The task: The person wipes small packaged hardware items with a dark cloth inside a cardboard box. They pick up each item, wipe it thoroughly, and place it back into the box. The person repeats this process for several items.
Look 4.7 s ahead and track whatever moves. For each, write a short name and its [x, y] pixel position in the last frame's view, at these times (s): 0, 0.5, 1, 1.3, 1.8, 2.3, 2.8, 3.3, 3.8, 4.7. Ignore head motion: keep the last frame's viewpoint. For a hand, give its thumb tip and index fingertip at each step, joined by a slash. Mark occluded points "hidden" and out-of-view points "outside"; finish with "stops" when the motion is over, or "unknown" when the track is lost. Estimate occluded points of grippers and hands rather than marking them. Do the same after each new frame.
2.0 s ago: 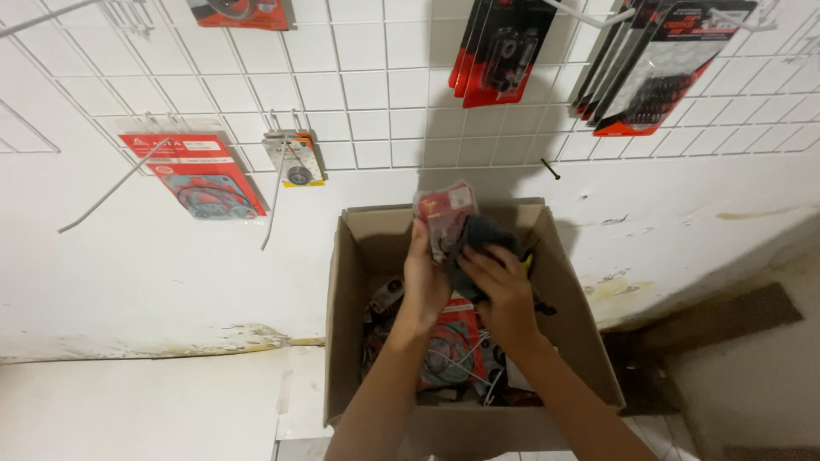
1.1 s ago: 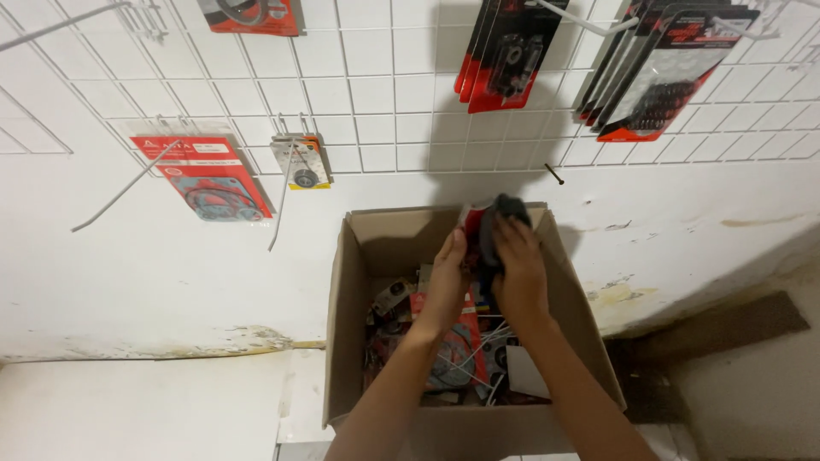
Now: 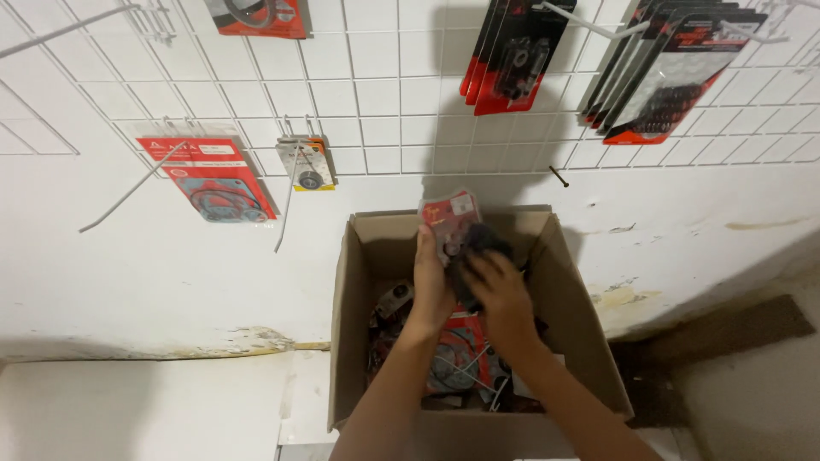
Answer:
red and clear blister pack of rollers: [450, 225] [449, 221] [456, 218] [464, 225] [468, 223] [475, 228] [481, 233] [455, 221] [441, 217] hidden
dark gray cloth with yellow patches: [478, 259] [476, 265] [490, 233] [500, 222] [497, 225] [500, 221] [509, 212] [493, 234] [481, 240] [472, 226]
left hand: [421, 218]/[426, 212] [427, 205]/[429, 193] [448, 218]/[447, 216] [455, 217]/[450, 215] [463, 220]/[455, 213] [473, 234]/[474, 219] [472, 235]/[473, 221] [428, 224]/[431, 207] [410, 216]/[419, 197] [438, 222]/[447, 206]
right hand: [479, 287]/[461, 270] [494, 288]/[473, 260] [480, 270]/[462, 227] [502, 263]/[479, 213] [494, 275]/[473, 216] [495, 246]/[481, 211] [514, 242]/[496, 199] [501, 256]/[489, 215] [491, 281]/[471, 229] [481, 248]/[466, 207]

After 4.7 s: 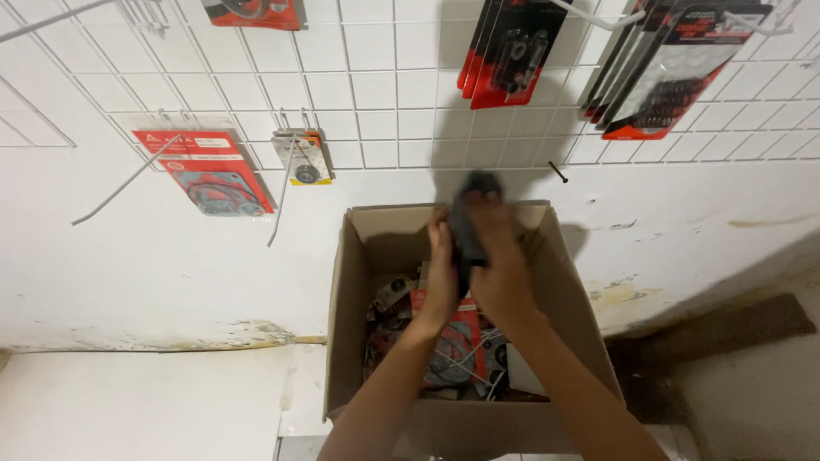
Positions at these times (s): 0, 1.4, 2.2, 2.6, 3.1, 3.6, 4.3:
red and clear blister pack of rollers: hidden [448, 206] [434, 226] [444, 216] [442, 224] [445, 227] [448, 230]
dark gray cloth with yellow patches: [471, 224] [468, 235] [471, 258] [453, 254] [460, 269] [450, 255] [469, 278]
left hand: [438, 220]/[447, 204] [442, 216]/[442, 199] [420, 213]/[426, 210] [417, 203]/[445, 210] [432, 253]/[434, 230] [442, 200]/[461, 223] [431, 237]/[448, 235]
right hand: [480, 246]/[466, 205] [471, 275]/[458, 226] [482, 265]/[479, 232] [458, 283]/[455, 236] [430, 292]/[423, 253] [460, 260]/[452, 230] [452, 286]/[434, 257]

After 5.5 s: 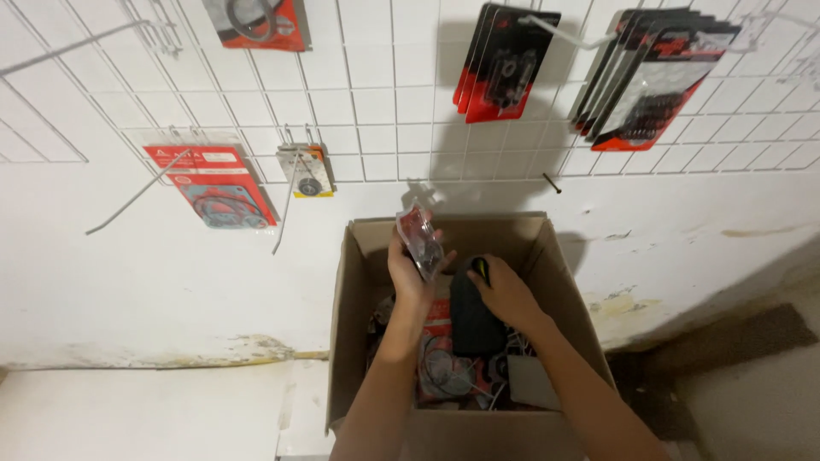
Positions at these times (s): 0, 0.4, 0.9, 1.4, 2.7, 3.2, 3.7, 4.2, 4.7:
red and clear blister pack of rollers: [420, 241] [462, 219] [619, 79] outside outside outside outside hidden hidden
dark gray cloth with yellow patches: [474, 311] [483, 319] [483, 319] [483, 319] [483, 319] [483, 319] [483, 319] [483, 319] [464, 297]
small white and yellow bearing pack: [389, 304] [389, 304] [389, 304] [389, 304] [389, 304] [389, 304] [389, 304] [389, 304] [406, 286]
left hand: [395, 225]/[411, 210] [466, 231]/[444, 190] [534, 114]/[531, 21] outside outside outside outside [470, 229]/[475, 218] [408, 286]/[406, 287]
right hand: [470, 270]/[482, 256] [475, 268]/[480, 238] [638, 149]/[676, 93] outside outside outside outside [478, 285]/[479, 262] [471, 313]/[466, 263]

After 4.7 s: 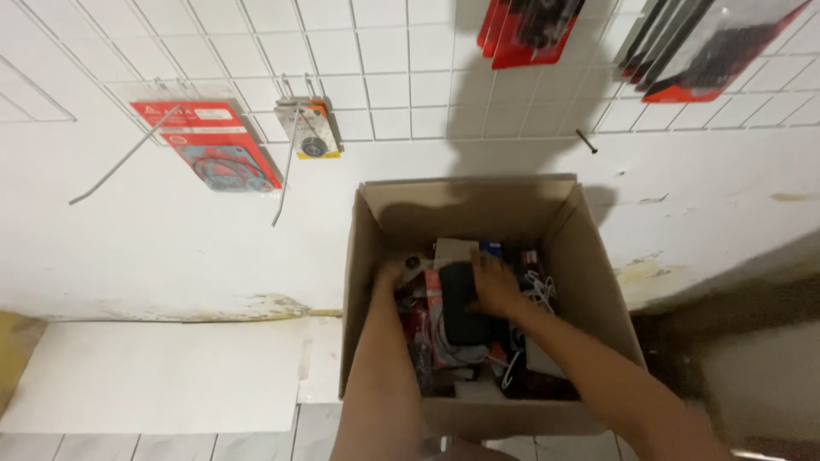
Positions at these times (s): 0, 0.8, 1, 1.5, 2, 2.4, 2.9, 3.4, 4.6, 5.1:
dark gray cloth with yellow patches: [464, 303] [464, 278] [463, 264] [448, 331] [430, 298] [419, 293] [453, 292] [423, 292] [435, 294] [486, 323]
small white and yellow bearing pack: [410, 266] [398, 262] [427, 261] [444, 272] [466, 246] [470, 244] [448, 270] [449, 254] [444, 263] [480, 228]
left hand: [412, 266]/[410, 266] [391, 272]/[392, 279] [412, 251]/[406, 249] [438, 227]/[458, 237] [418, 217]/[445, 229] [418, 213]/[445, 216] [410, 222]/[455, 233] [402, 223]/[437, 229] [408, 215]/[460, 220] [461, 234]/[463, 227]
right hand: [476, 299]/[472, 246] [483, 275]/[488, 238] [479, 248]/[489, 221] [466, 251]/[454, 223] [439, 279]/[427, 254] [437, 276]/[438, 248] [475, 257]/[464, 228] [448, 286]/[438, 257] [470, 275]/[451, 242] [489, 253]/[500, 224]

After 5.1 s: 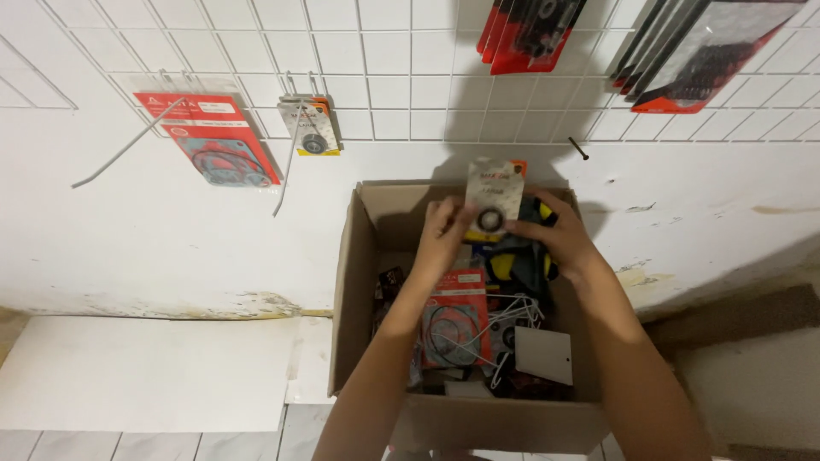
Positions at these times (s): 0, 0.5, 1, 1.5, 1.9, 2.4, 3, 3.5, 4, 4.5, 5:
dark gray cloth with yellow patches: [525, 252] [515, 213] [468, 215] [485, 206] [483, 213] [466, 234] [485, 240] [454, 236] [460, 230] [453, 236] [452, 244]
small white and yellow bearing pack: [493, 201] [472, 214] [467, 230] [467, 231] [459, 216] [435, 203] [452, 219] [443, 213] [455, 221] [458, 219] [448, 217]
left hand: [473, 208]/[473, 204] [457, 194]/[442, 184] [431, 182]/[450, 191] [430, 186]/[470, 184] [442, 191]/[445, 179] [408, 189]/[413, 174] [438, 170]/[435, 188] [416, 185]/[449, 198] [432, 190]/[460, 208] [438, 193]/[467, 204] [427, 197]/[458, 205]
right hand: [500, 228]/[510, 201] [512, 218]/[531, 174] [487, 239]/[460, 210] [493, 224]/[472, 208] [494, 238]/[467, 212] [469, 256]/[456, 238] [497, 238]/[486, 206] [470, 264]/[448, 233] [475, 263]/[454, 225] [463, 255]/[444, 247] [462, 261]/[441, 256]

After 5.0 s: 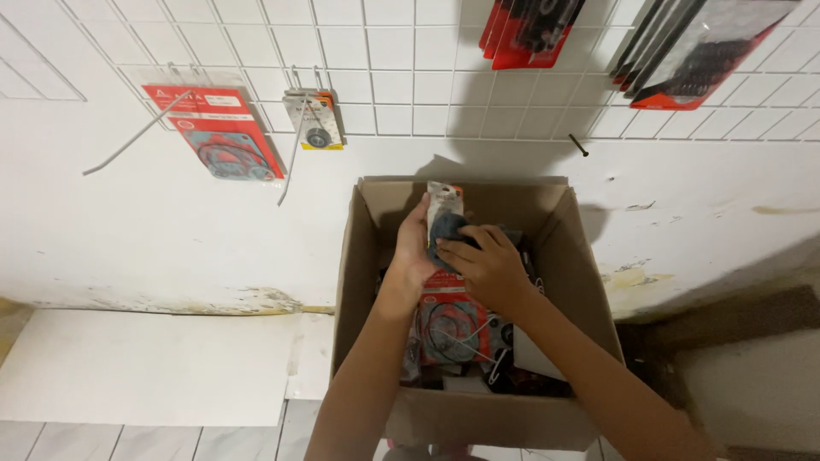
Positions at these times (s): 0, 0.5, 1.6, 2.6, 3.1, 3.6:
dark gray cloth with yellow patches: [448, 238] [496, 217] [465, 220] [457, 247] [467, 215] [476, 213]
small white and yellow bearing pack: [446, 213] [445, 213] [461, 230] [436, 211] [457, 229] [463, 231]
left hand: [424, 193]/[455, 201] [415, 189]/[448, 189] [453, 188]/[468, 202] [408, 189]/[435, 185] [446, 197]/[467, 198] [448, 198]/[469, 204]
right hand: [458, 255]/[437, 251] [505, 226]/[488, 199] [478, 248]/[452, 218] [462, 271]/[449, 249] [479, 235]/[462, 208] [488, 233]/[467, 209]

